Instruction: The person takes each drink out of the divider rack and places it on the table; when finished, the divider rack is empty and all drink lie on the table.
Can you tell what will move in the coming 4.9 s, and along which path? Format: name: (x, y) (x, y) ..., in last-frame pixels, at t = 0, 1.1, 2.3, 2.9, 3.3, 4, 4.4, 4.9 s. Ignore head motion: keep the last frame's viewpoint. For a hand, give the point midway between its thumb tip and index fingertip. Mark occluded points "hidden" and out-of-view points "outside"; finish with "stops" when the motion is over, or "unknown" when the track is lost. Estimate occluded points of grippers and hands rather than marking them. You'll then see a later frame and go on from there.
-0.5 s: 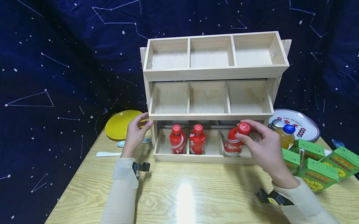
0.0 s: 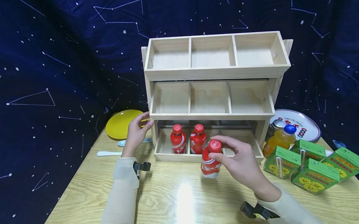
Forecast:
small red drink bottle: (211, 160) (164, 180) stops
small red drink bottle: (198, 140) (198, 140) (198, 140) (198, 140) (198, 140) (203, 147) (202, 164) (197, 180)
right hand: (213, 148) (161, 171) (196, 131) (199, 130) (199, 130) (205, 134) (202, 152) (195, 170)

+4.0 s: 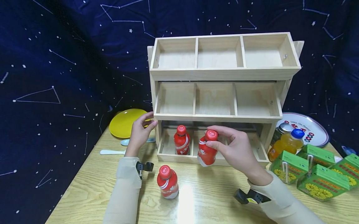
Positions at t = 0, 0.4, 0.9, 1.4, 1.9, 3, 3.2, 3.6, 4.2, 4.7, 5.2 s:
small red drink bottle: (208, 149) (206, 166) (200, 182) stops
small red drink bottle: (182, 141) (182, 141) (182, 141) (182, 141) (182, 141) (182, 141) (182, 140) (184, 142) (188, 140) (203, 146) (226, 166)
right hand: (210, 136) (207, 155) (199, 173) (200, 173) (202, 155) (186, 134) (184, 136) (186, 137) (192, 134) (208, 138) (230, 157)

